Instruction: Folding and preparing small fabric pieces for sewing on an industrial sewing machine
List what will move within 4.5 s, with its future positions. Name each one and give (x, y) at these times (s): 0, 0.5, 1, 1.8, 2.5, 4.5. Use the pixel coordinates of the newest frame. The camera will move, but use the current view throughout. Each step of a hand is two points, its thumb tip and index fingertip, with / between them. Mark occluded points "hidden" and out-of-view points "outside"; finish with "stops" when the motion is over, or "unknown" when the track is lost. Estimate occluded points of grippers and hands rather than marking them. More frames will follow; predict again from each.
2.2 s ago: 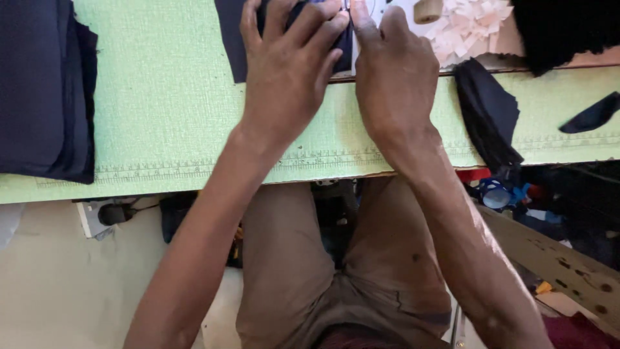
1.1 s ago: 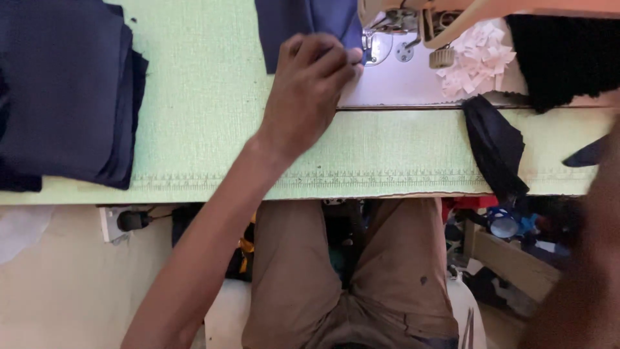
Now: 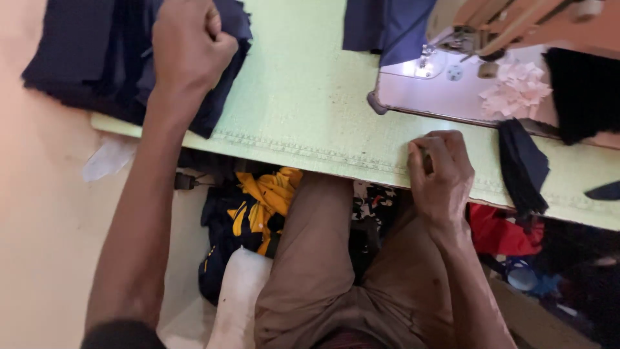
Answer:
navy fabric panel: (194, 53) (202, 55) (207, 55) (211, 53) (201, 81) (380, 183)
left hand: (210, 38)/(202, 36) (197, 51)/(195, 54) (212, 55)/(214, 54) (220, 59)/(221, 59) (231, 61)/(229, 63) (416, 83)/(423, 77)
right hand: (415, 144)/(416, 145) (398, 136)/(393, 137) (396, 147)/(395, 147) (396, 146)/(394, 147) (399, 156)/(399, 160) (361, 270)/(383, 281)

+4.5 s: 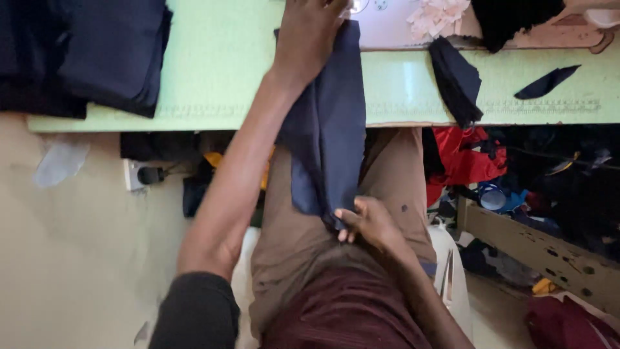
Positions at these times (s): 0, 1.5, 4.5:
navy fabric panel: (327, 121) (314, 83) (317, 55)
left hand: (342, 15)/(346, 6) (335, 9)/outside outside
right hand: (334, 212)/(355, 216) (346, 49)/(353, 34) (410, 0)/outside

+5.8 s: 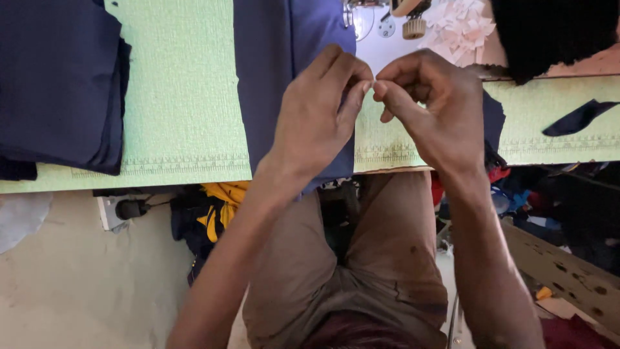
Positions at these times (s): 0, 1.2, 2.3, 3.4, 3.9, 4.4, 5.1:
navy fabric panel: (286, 73) (288, 64) (300, 71) (287, 82) (292, 71) (290, 57) (284, 37)
small navy fabric piece: (492, 118) (492, 118) (475, 112) (350, 107) (356, 112) (348, 92) (338, 50)
small white label: (373, 84) (344, 64) hidden hidden hidden hidden hidden
left hand: (367, 80)/(364, 82) (334, 91)/(348, 70) (430, 127)/(438, 116) (349, 85)/(350, 57) (350, 104)/(356, 83) (354, 108)/(352, 70) (335, 75)/(340, 69)
right hand: (374, 83)/(380, 84) (371, 77)/(356, 64) (491, 113)/(496, 114) (360, 123)/(363, 136) (369, 117)/(364, 113) (373, 69)/(358, 54) (433, 68)/(423, 41)

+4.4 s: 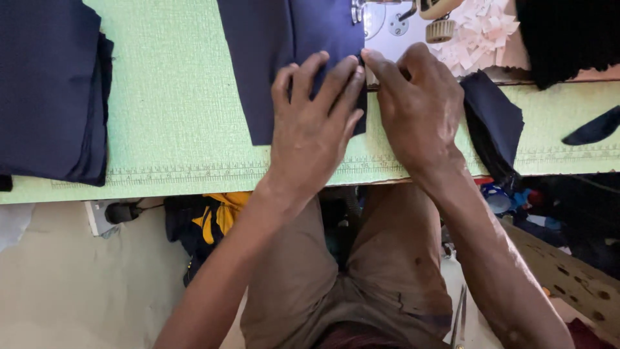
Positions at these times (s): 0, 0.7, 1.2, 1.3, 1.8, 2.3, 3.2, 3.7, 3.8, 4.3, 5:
navy fabric panel: (291, 53) (282, 31) (257, 26) (252, 22) (252, 20) outside stops
navy fabric panel: (46, 87) (46, 87) (46, 87) (46, 87) (46, 87) outside (273, 135) (325, 168) (327, 175) (324, 166) (328, 172)
small navy fabric piece: (355, 92) (345, 45) (327, 14) (326, 10) (326, 6) (325, 2) (325, 2) hidden hidden hidden hidden
small navy fabric piece: (496, 118) (496, 118) (496, 118) (496, 118) (496, 118) (496, 118) (496, 118) (496, 118) (496, 118) (487, 112) (371, 104)
left hand: (360, 109)/(360, 68) (341, 74)/(346, 67) (332, 45)/(336, 39) (335, 38)/(335, 35) (332, 35)/(336, 30) (36, 59)/(34, 61) (267, 119)/(310, 103) (348, 49)/(339, 24) (345, 55)/(338, 19) (385, 142)/(386, 107) (365, 88)/(368, 78)
right hand: (383, 65)/(367, 50) (452, 67)/(443, 36) unknown

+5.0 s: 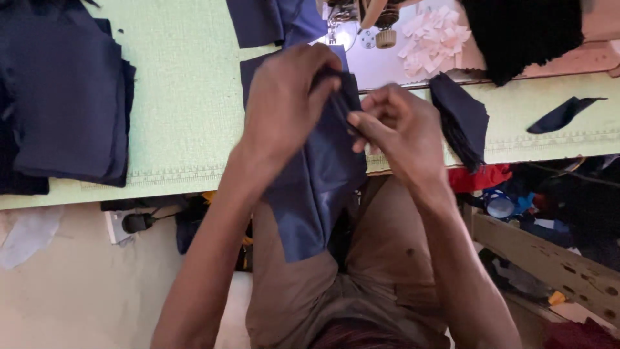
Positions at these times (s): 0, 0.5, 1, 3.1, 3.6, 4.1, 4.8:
navy fabric panel: (312, 160) (306, 155) (305, 154) (285, 111) (278, 97) (275, 100) (258, 95)
small navy fabric piece: (347, 102) (332, 85) (333, 80) hidden hidden hidden hidden
left hand: (337, 86)/(338, 77) (324, 57)/(324, 40) (326, 51)/(324, 54) unknown
right hand: (352, 116)/(364, 114) (346, 109)/(342, 105) (344, 100)/(342, 100) (327, 133)/(322, 126) (417, 29)/(405, 10) (398, 30)/(393, 20) (341, 95)/(340, 94)

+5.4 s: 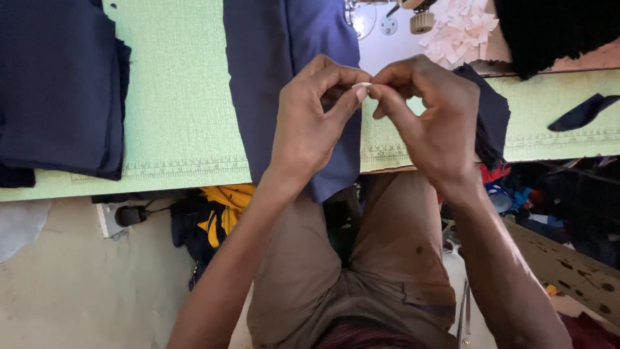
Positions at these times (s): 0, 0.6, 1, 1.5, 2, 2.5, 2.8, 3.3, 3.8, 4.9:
navy fabric panel: (276, 82) (276, 82) (276, 82) (287, 94) (293, 82) (292, 66) (297, 63) (298, 66) (298, 66) (291, 64)
small navy fabric piece: (489, 111) (489, 111) (489, 111) (489, 111) (489, 111) (489, 111) (489, 111) (428, 108) (356, 96) (351, 90)
small white label: (363, 86) (370, 90) (379, 71) (349, 67) (351, 67) hidden hidden hidden hidden hidden
left hand: (368, 87)/(373, 81) (364, 87)/(368, 86) (343, 79)/(345, 79) (334, 100)/(349, 67) (343, 98)/(352, 69) (339, 47)/(347, 25) (347, 73)/(354, 53) (420, 109)/(416, 131) (351, 75)/(351, 70) (355, 106)/(357, 70)
right hand: (372, 81)/(378, 83) (370, 88)/(376, 89) (381, 74)/(381, 81) (359, 58)/(362, 69) (370, 75)/(359, 63) (365, 104)/(357, 87) (475, 118)/(488, 109) (429, 123)/(434, 117) (363, 118)/(366, 124) (370, 63)/(359, 50)

